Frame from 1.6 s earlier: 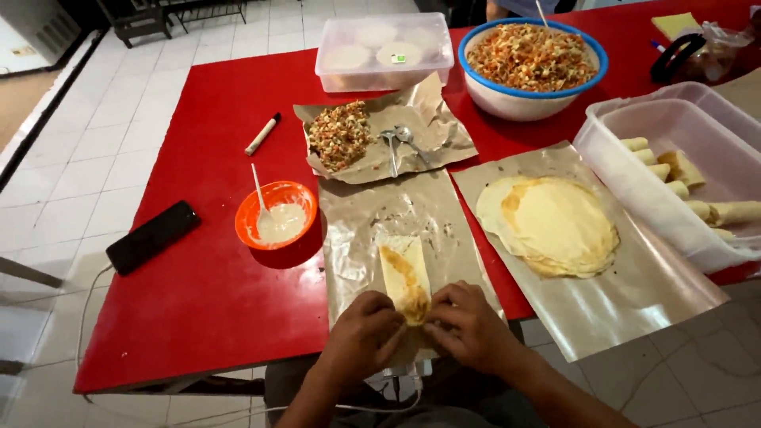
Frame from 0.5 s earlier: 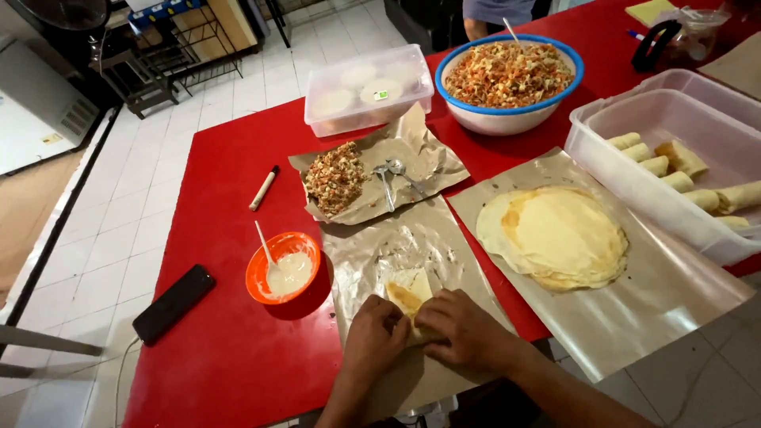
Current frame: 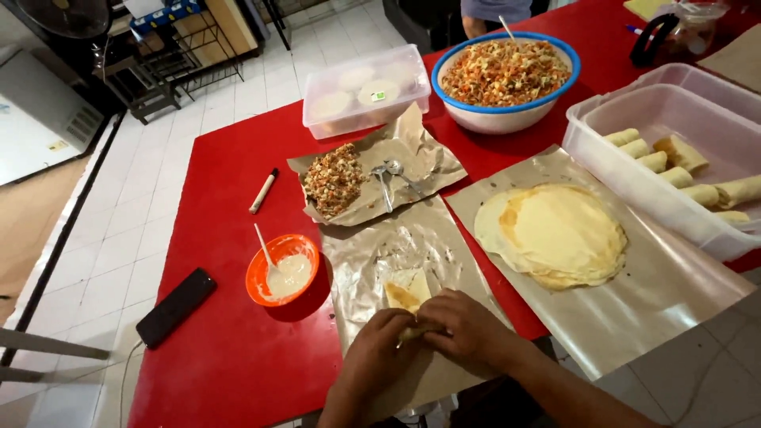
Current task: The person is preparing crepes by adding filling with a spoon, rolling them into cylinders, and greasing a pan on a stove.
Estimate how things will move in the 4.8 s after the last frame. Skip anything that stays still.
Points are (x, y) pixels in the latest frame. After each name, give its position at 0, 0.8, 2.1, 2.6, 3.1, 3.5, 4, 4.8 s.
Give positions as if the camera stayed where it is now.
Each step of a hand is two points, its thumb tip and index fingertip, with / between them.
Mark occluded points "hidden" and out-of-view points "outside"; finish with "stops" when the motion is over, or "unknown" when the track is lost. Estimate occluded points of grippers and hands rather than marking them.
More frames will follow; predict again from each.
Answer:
filled crepe roll: (411, 311) (410, 296) (407, 289) (409, 289) (411, 286) (405, 285) (399, 266) (391, 257)
left hand: (421, 344)/(419, 326) (416, 324)/(422, 308) (393, 292)/(388, 265) (409, 316)/(396, 277) (403, 297)/(399, 283) (397, 288)/(397, 278) (372, 265)/(370, 250) (348, 257)/(341, 243)
right hand: (419, 336)/(417, 327) (420, 310)/(412, 305) (425, 293)/(425, 288) (423, 308)/(419, 273) (420, 292)/(421, 270) (415, 296)/(410, 279) (404, 267)/(404, 262) (387, 265)/(382, 263)

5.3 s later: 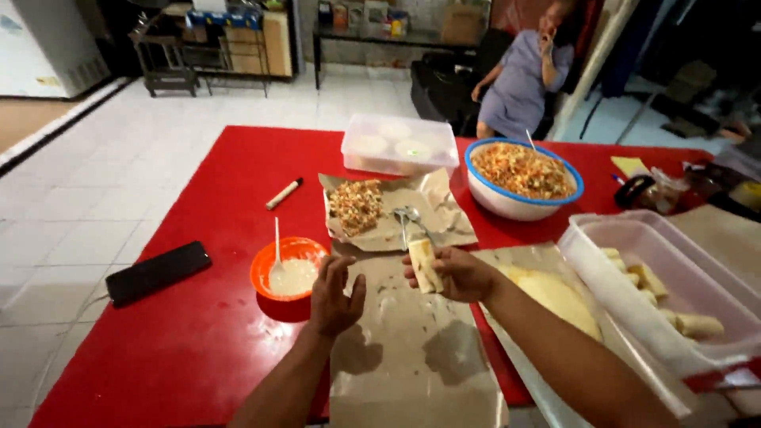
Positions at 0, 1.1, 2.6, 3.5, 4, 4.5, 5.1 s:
filled crepe roll: (424, 265) (397, 328) (393, 308) (390, 311) (396, 308) stops
left hand: (360, 276)/(354, 260) (365, 286)/(372, 263) (391, 322)/(393, 292) (395, 327)/(390, 293) (395, 328)/(394, 300) stops
right hand: (432, 265)/(408, 261) (405, 338)/(391, 318) (353, 249)/(343, 245) (316, 276)/(305, 293) (384, 243)/(358, 253) (444, 312)/(403, 303) (434, 313)/(396, 308)

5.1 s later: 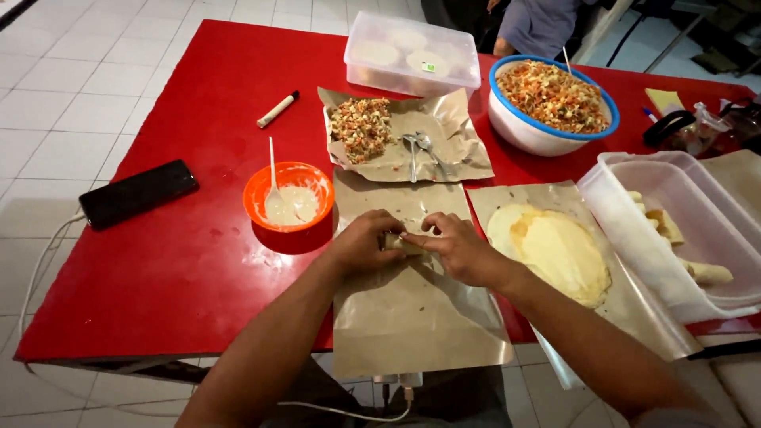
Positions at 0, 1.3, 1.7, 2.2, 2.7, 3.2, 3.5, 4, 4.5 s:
left hand: (404, 258)/(404, 235) (401, 258)/(403, 221) (401, 257)/(403, 219) (402, 256)/(404, 220) (402, 255)/(402, 218) (402, 261)/(405, 223) (405, 260)/(398, 236) (406, 260)/(389, 241) (407, 260)/(405, 230)
right hand: (442, 246)/(403, 240) (453, 240)/(430, 233) (444, 249)/(411, 236) (442, 250)/(410, 243) (453, 244)/(418, 236) (403, 195)/(370, 185) (330, 208)/(310, 202) (312, 204)/(298, 223) (426, 197)/(401, 213)

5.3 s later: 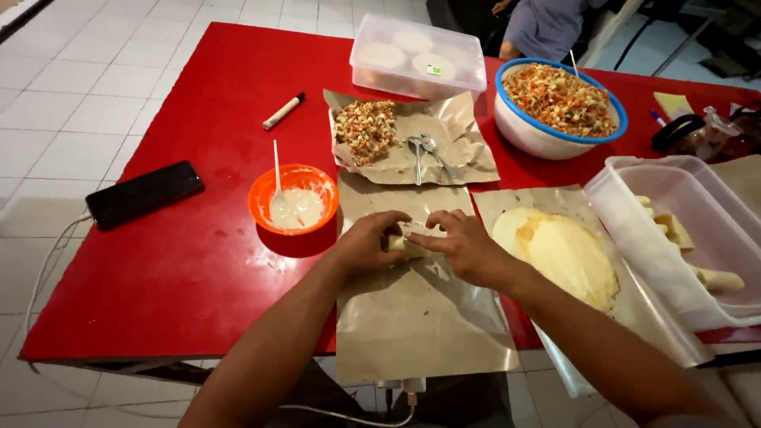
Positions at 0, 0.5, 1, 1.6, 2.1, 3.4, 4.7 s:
left hand: (405, 262)/(409, 221) (405, 261)/(407, 220) (405, 261)/(408, 220) (404, 261)/(403, 196) stops
right hand: (451, 245)/(410, 239) (454, 243)/(412, 240) (467, 238)/(436, 231) (430, 250)/(403, 236) (444, 258)/(417, 237) (444, 250)/(404, 231) (451, 248)/(420, 215)

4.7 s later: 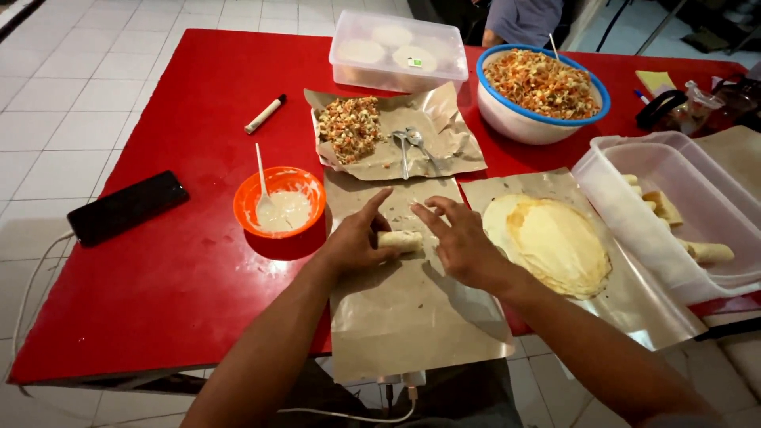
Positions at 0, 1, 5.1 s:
left hand: (397, 260)/(389, 188) (186, 249)/(189, 252) unknown
right hand: (443, 241)/(409, 210) (386, 247)/(359, 230) unknown

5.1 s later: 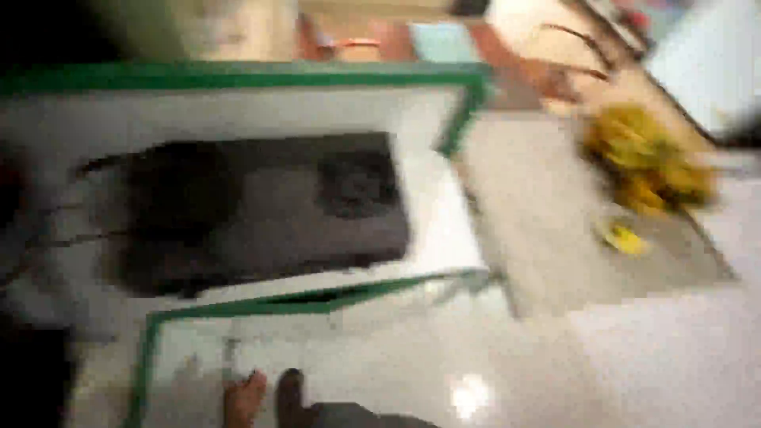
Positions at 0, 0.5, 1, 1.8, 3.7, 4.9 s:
left hand: (259, 364)/(267, 386) (521, 364)/(516, 353) (585, 285)/(583, 286) (620, 263)/(600, 266) outside outside

